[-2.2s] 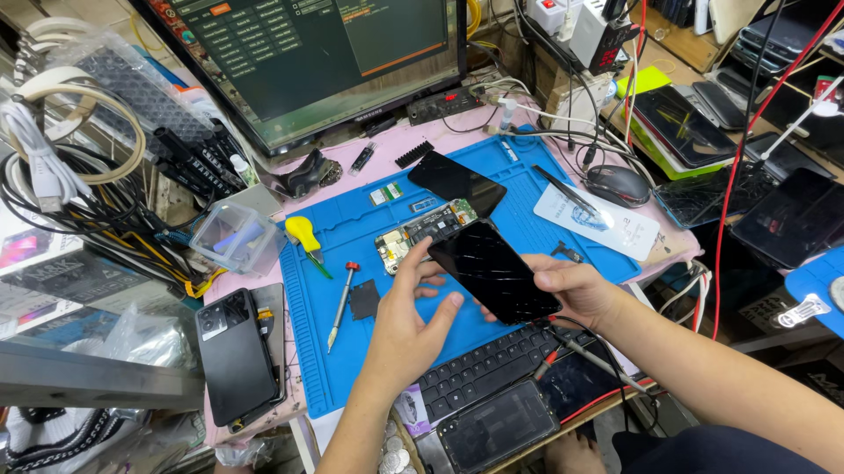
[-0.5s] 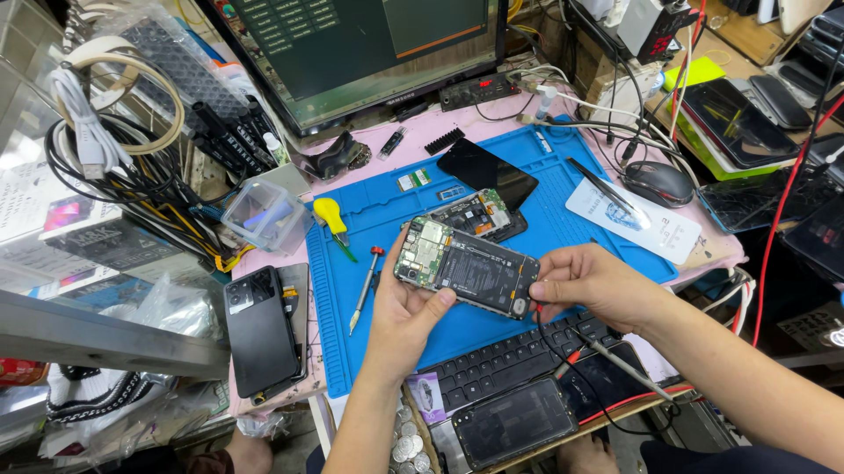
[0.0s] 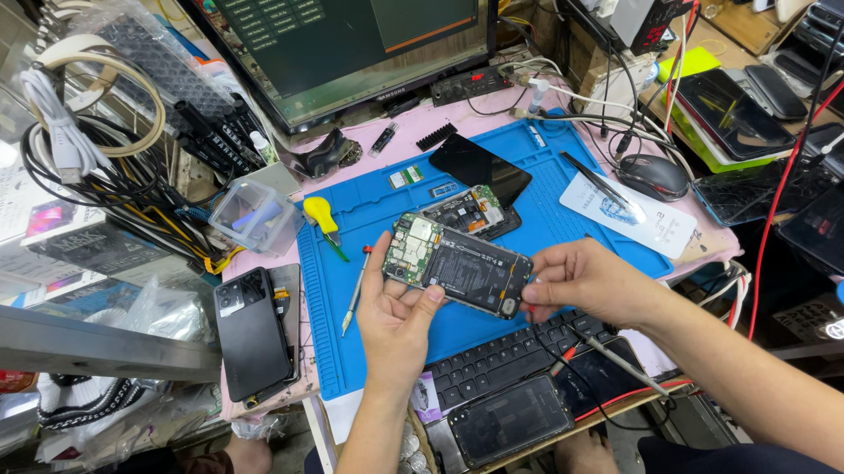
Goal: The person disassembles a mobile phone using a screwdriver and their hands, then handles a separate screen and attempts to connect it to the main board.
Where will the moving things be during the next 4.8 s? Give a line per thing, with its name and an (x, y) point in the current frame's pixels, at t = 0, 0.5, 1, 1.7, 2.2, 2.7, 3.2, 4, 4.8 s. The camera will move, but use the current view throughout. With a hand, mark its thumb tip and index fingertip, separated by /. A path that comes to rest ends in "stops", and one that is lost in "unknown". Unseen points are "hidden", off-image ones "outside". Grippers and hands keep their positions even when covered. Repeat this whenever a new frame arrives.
phone with cracked black screen and open back: (458, 266) (488, 321) (545, 325) (577, 273) (602, 213) (552, 248) (543, 262) (557, 246) (592, 288)
phone chassis with exposed main board and battery: (455, 216) (455, 216) (451, 224) (451, 219) (521, 301) (519, 304) (519, 304) (519, 298) (504, 297)
black charging cable: (576, 375) (639, 385) (681, 368) (699, 363) (685, 346) (658, 343) (650, 343) (647, 341) (667, 345)
left hand: (432, 285)/(377, 235) (458, 332)/(421, 272) (443, 270)/(427, 196) (431, 258)/(419, 208) (483, 331)/(498, 267) (508, 266)/(509, 236) (502, 280)/(496, 260) (497, 284)/(506, 267) (481, 307)/(483, 295)
right hand: (531, 296)/(519, 293) (530, 310)/(515, 317) (581, 317)/(549, 315) (619, 267)/(598, 264) (653, 221)/(626, 210) (595, 248)/(569, 238) (579, 258)/(554, 250) (587, 239)/(569, 224) (588, 276)/(572, 262)

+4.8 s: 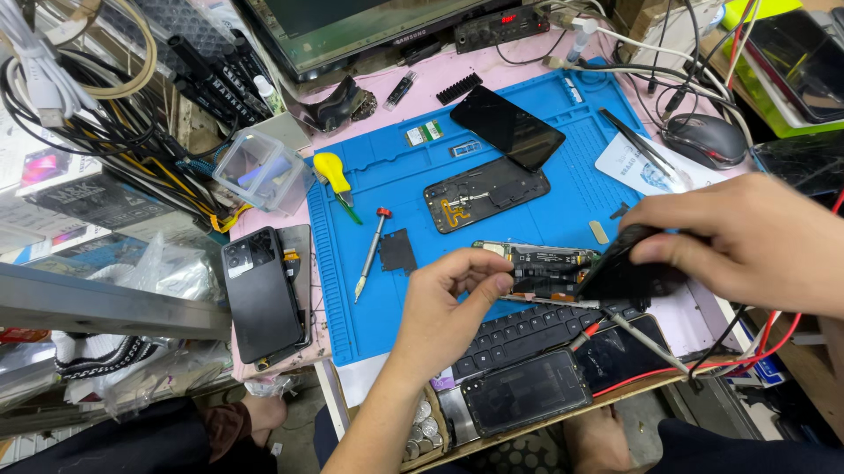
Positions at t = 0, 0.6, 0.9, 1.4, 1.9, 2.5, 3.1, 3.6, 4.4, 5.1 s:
phone with cracked black screen and open back: (636, 267) (608, 296) (623, 300) (629, 287) (630, 277) (657, 269) (661, 296) (647, 299) stops
phone chassis with exposed main board and battery: (534, 273) (513, 271) (514, 266) (515, 270) (517, 273) (540, 276) (540, 278) (526, 271) stops
black charging cable: (721, 337) (693, 329) (704, 331) (698, 314) (691, 312) (698, 324) (715, 338) (708, 327) stops
left hand: (506, 281)/(509, 268) (499, 292)/(502, 283) (499, 289)/(505, 279) (485, 301)/(498, 278) (486, 316)/(494, 290) (528, 293)/(521, 274) (549, 252)/(548, 246) (504, 265)/(515, 241) (474, 311)/(496, 288) (478, 316)/(500, 287)
right hand: (633, 253)/(615, 237) (553, 282)/(534, 271) (560, 331)/(509, 291) (563, 326)/(519, 296) (559, 315)/(524, 282) (589, 285)/(576, 269) (613, 313)/(586, 308) (578, 298)/(554, 290) (582, 299)/(557, 296) (581, 300)/(557, 297)

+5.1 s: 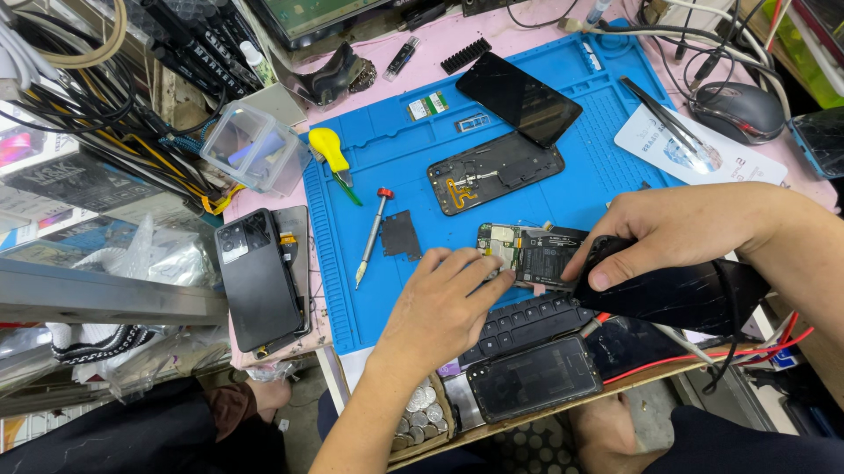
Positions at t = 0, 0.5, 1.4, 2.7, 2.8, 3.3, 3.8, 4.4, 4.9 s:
phone with cracked black screen and open back: (670, 288) (674, 288) (674, 286) (673, 298) (674, 295) (661, 291) (636, 232) (632, 258) (636, 235)
phone chassis with exposed main board and battery: (534, 255) (535, 256) (535, 257) (542, 259) (539, 256) (542, 263) (520, 255) (481, 257) (472, 250)
black charging cable: (733, 320) (739, 316) (738, 315) (743, 327) (742, 319) (739, 327) (728, 305) (695, 313) (767, 286)
left hand: (486, 303)/(510, 274) (489, 303)/(508, 272) (476, 301)/(507, 276) (479, 319)/(476, 299) (489, 313)/(489, 287) (524, 303)/(516, 235) (519, 299)/(497, 222) (591, 301)/(596, 174) (601, 288)/(589, 162)
right hand: (597, 287)/(571, 282) (598, 283)/(573, 280) (597, 280)/(574, 277) (592, 283)/(565, 279) (589, 289)/(564, 279) (594, 301)/(565, 269) (558, 262)/(549, 225) (561, 266)/(541, 212) (642, 208)/(626, 182)

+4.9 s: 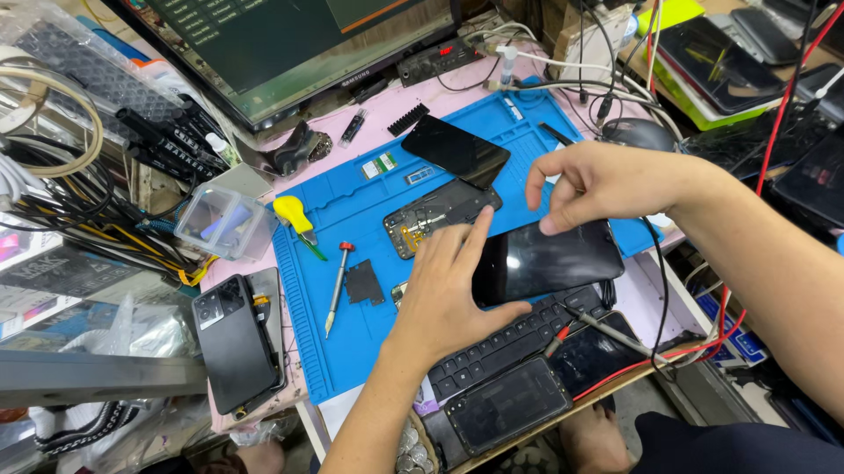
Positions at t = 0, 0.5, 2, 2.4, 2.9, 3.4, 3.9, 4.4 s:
phone with cracked black screen and open back: (543, 261) (467, 254) (461, 245) (459, 242) (507, 235) (522, 239) (519, 241) (521, 246)
phone chassis with exposed main board and battery: (406, 294) (460, 280) (459, 281) (459, 281) (475, 275) (449, 287) (426, 297) (427, 290)
black charging cable: (665, 290) (599, 282) (571, 329) (568, 329) (574, 338) stops
left hand: (525, 311)/(488, 206) (499, 307)/(452, 222) (495, 309)/(451, 230) (494, 307)/(451, 227) (517, 296)/(478, 218) (504, 296)/(463, 214) (396, 322)/(407, 313) (404, 329)/(416, 321)
right hand: (546, 238)/(532, 217) (544, 210)/(522, 217) (538, 257)/(505, 254) (547, 262)/(506, 261) (569, 269)/(502, 219) (550, 277)/(516, 205) (552, 275)/(518, 202) (555, 281)/(526, 211)

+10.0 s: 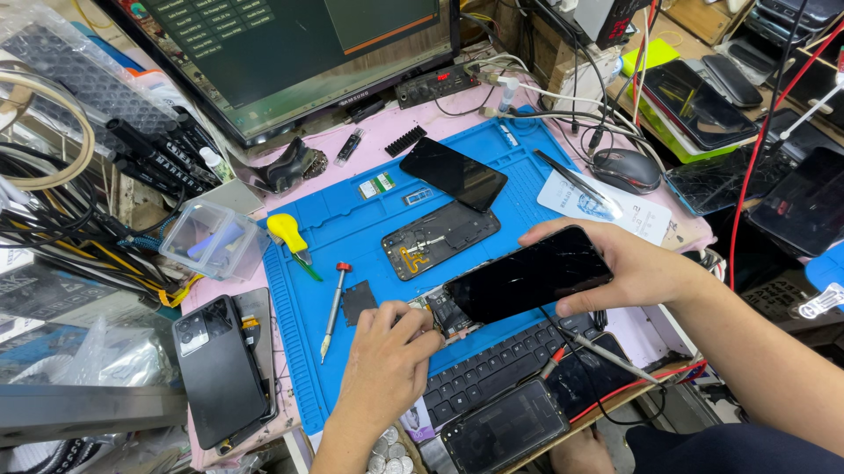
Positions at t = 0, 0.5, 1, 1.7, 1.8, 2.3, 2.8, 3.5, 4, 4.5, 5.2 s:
phone with cracked black screen and open back: (527, 275) (529, 276) (532, 273) (529, 274) (530, 275) (530, 276) (529, 281) (533, 267) (517, 259) (519, 261) (522, 265)
left hand: (426, 351)/(435, 348) (426, 352)/(434, 349) (397, 336)/(414, 320) (403, 336)/(417, 310) (405, 334)/(418, 311) (405, 335)/(422, 311) stops
right hand: (562, 315)/(525, 244) (563, 316)/(526, 245) (567, 316)/(529, 243) (566, 317)/(527, 242) (565, 318)/(527, 244) (567, 319)/(530, 249) (563, 320)/(525, 249) (564, 312)/(531, 227) (542, 309)/(508, 219) (551, 314)/(512, 220) (557, 309)/(518, 224)

